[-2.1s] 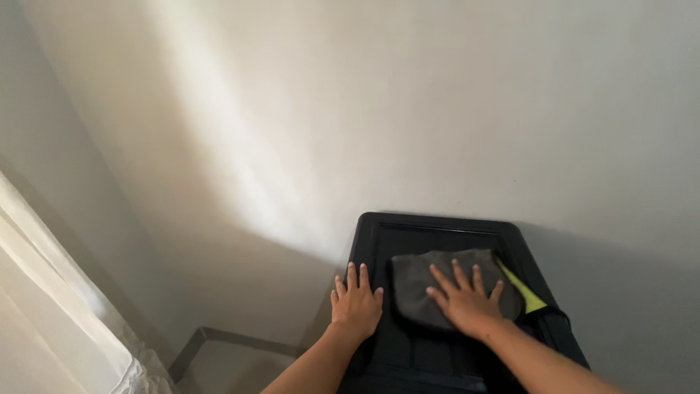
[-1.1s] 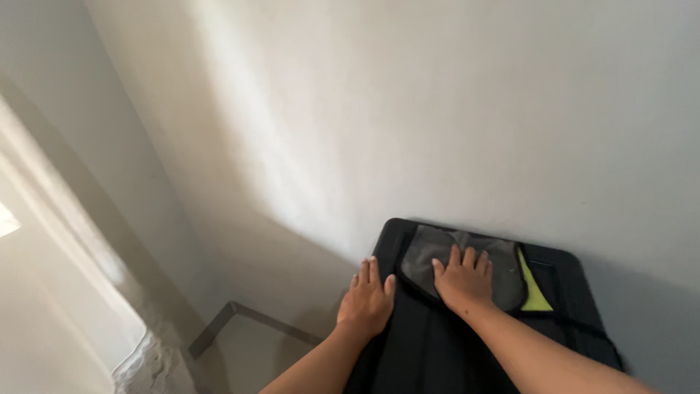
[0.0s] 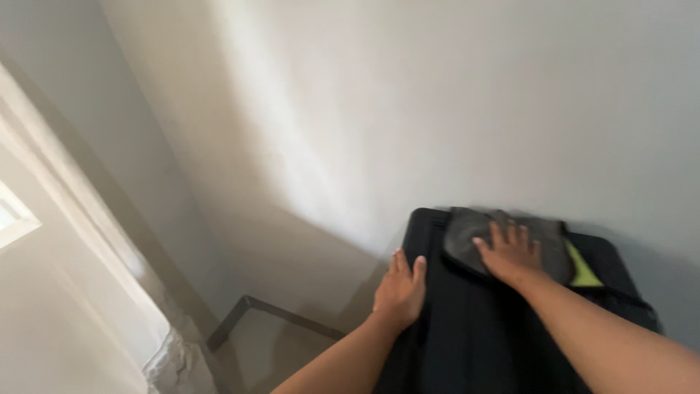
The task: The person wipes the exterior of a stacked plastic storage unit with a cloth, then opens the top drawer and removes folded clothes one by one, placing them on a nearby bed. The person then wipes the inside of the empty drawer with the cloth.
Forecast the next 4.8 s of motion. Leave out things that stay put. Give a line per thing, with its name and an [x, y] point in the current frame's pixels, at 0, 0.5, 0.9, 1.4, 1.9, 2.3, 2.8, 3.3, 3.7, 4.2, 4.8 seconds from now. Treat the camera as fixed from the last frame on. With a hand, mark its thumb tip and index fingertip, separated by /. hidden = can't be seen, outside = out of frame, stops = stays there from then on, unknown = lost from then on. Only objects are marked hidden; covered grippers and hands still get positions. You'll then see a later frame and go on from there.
gray and yellow-green cleaning cloth: [509, 247] [446, 236] [601, 263] [575, 253] [470, 236] [484, 292] [495, 340] [573, 273] [616, 340] [585, 321] [592, 253]
left hand: [421, 260]/[396, 250] [419, 259]/[390, 249] [428, 259]/[402, 249] [414, 257]/[403, 246] [413, 256]/[398, 244] [415, 253]/[405, 244] [410, 256]/[413, 265] [435, 260]/[418, 249] [446, 262]/[424, 248] [448, 280]/[433, 250] [437, 280]/[424, 249]
right hand: [476, 239]/[495, 220] [419, 237]/[432, 215] [572, 252]/[596, 238] [528, 242]/[547, 225] [427, 237]/[440, 215] [439, 305]/[440, 272] [441, 370]/[444, 331] [521, 266]/[541, 242] [557, 335]/[563, 302] [526, 313]/[535, 287] [556, 248]/[572, 230]

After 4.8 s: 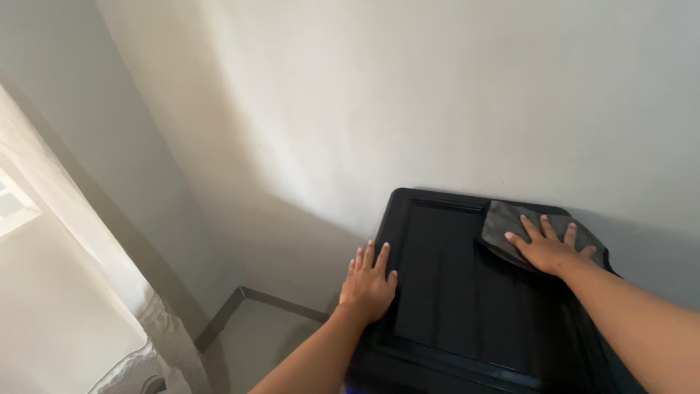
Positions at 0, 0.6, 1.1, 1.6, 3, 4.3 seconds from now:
gray and yellow-green cleaning cloth: [541, 238] [561, 335] [561, 373] [475, 368] outside outside
left hand: [393, 272]/[382, 243] [386, 281]/[375, 252] [382, 287]/[366, 258] [354, 267]/[354, 263] [362, 292]/[352, 273] [363, 297]/[356, 276]
right hand: [508, 235]/[524, 217] [517, 330]/[535, 296] [529, 376]/[545, 347] [424, 362]/[439, 329] [500, 389]/[513, 360] outside/[604, 377]

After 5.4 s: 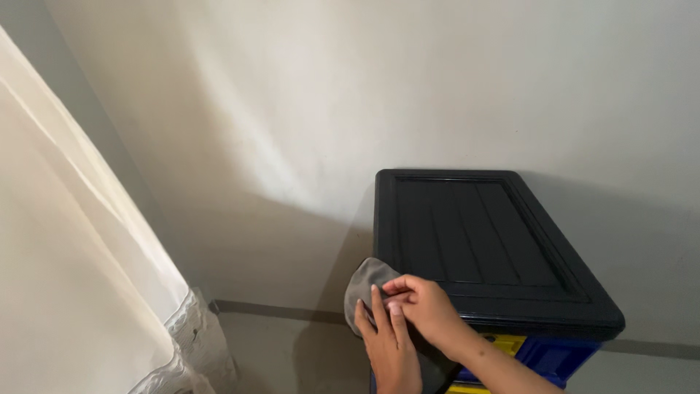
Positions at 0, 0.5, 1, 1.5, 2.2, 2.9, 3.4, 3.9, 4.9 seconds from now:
gray and yellow-green cleaning cloth: [385, 312] [413, 291] [435, 237] [438, 272] [439, 243] [420, 249] [426, 301] [426, 298] [453, 306]
left hand: [393, 307]/[371, 289] [408, 256]/[388, 236] [438, 208]/[420, 196] [434, 241]/[418, 230] [448, 218]/[432, 203] [420, 221]/[435, 226] [425, 275]/[455, 285] [423, 254]/[446, 257] [457, 275]/[454, 279]
right hand: [393, 302]/[384, 291] [459, 264]/[447, 257] [484, 290]/[479, 282] [474, 283]/[476, 273] [480, 276]/[481, 267] [481, 273]/[482, 265] [473, 277]/[475, 265] [470, 275]/[472, 260] [511, 281]/[509, 271]

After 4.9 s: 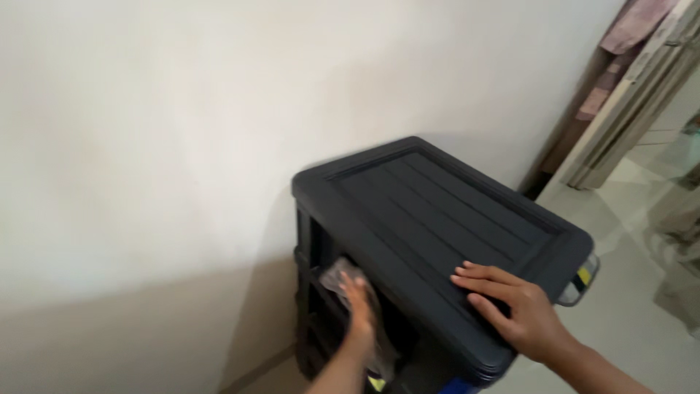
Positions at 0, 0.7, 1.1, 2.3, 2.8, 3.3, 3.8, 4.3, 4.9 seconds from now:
gray and yellow-green cleaning cloth: [361, 315] [349, 301] [336, 282] [321, 278] [366, 356] [388, 364] [365, 372] [333, 321] [360, 343]
left hand: [357, 281]/[343, 279] [365, 290]/[356, 265] [346, 274]/[338, 250] [334, 281]/[324, 251] [371, 371]/[364, 331] [425, 379]/[403, 338] [378, 379]/[376, 370] [351, 345]/[354, 349] [374, 359]/[356, 322]
right hand: [472, 296]/[457, 279] [381, 299]/[368, 253] [386, 295]/[365, 247] [380, 295]/[359, 246] [395, 272]/[392, 247] [389, 273]/[380, 253] [393, 269]/[383, 254] [372, 277]/[364, 253] [371, 318]/[359, 290]

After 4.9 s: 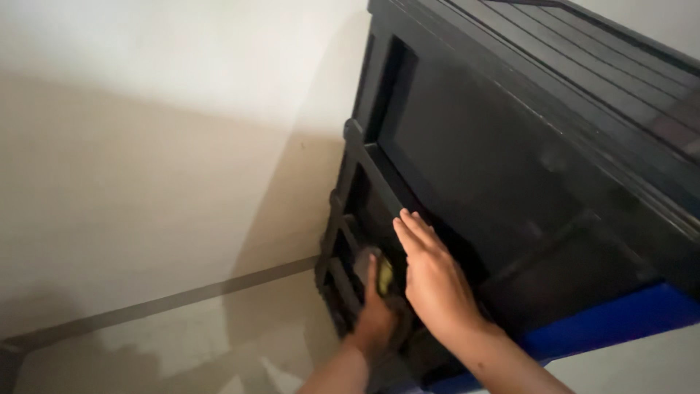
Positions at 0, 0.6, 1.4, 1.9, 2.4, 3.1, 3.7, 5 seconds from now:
gray and yellow-green cleaning cloth: [380, 287] [382, 286] [399, 309] [371, 294] [365, 285] [325, 280] [369, 334] [381, 392]
left hand: [398, 307]/[376, 260] [393, 299]/[377, 252] [411, 327]/[390, 275] [378, 288]/[381, 283] [379, 296]/[384, 292] [349, 290]/[347, 271] [378, 318]/[384, 316] [451, 384]/[453, 371]
right hand: [413, 257]/[400, 217] [429, 260]/[411, 221] [438, 264]/[421, 229] [433, 261]/[415, 228] [437, 261]/[419, 229] [427, 248]/[411, 229] [437, 258]/[422, 240] [403, 356]/[381, 317]

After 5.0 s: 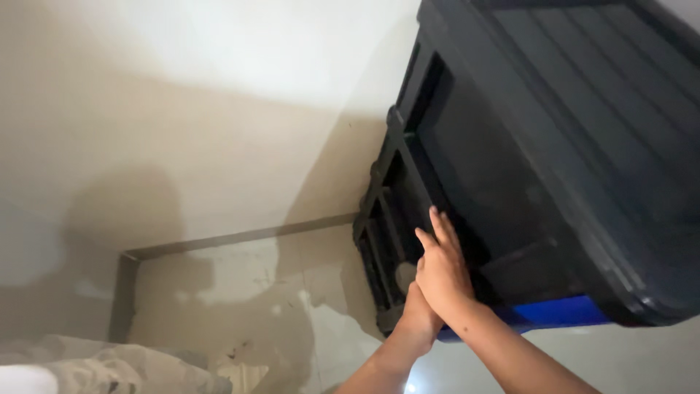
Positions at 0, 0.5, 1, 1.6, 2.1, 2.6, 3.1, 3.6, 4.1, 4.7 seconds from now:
gray and yellow-green cleaning cloth: [406, 276] [392, 204] [387, 181] [405, 227] [412, 173] [523, 153] [563, 150] [615, 157] [559, 165] [602, 133]
left hand: [453, 281]/[457, 277] [418, 207]/[410, 187] [405, 185]/[388, 155] [430, 252]/[415, 209] [409, 123]/[405, 100] [575, 58]/[555, 49] [528, 75]/[510, 65] [526, 102]/[499, 81] [534, 90]/[493, 70] [514, 122]/[472, 90]
right hand: [426, 254]/[417, 228] [457, 182]/[461, 124] [470, 192]/[457, 122] [473, 202]/[457, 126] [506, 173]/[506, 144] [593, 142]/[630, 103] [510, 149]/[528, 118] [588, 169]/[612, 140] [556, 186]/[558, 156] [578, 158]/[598, 127]

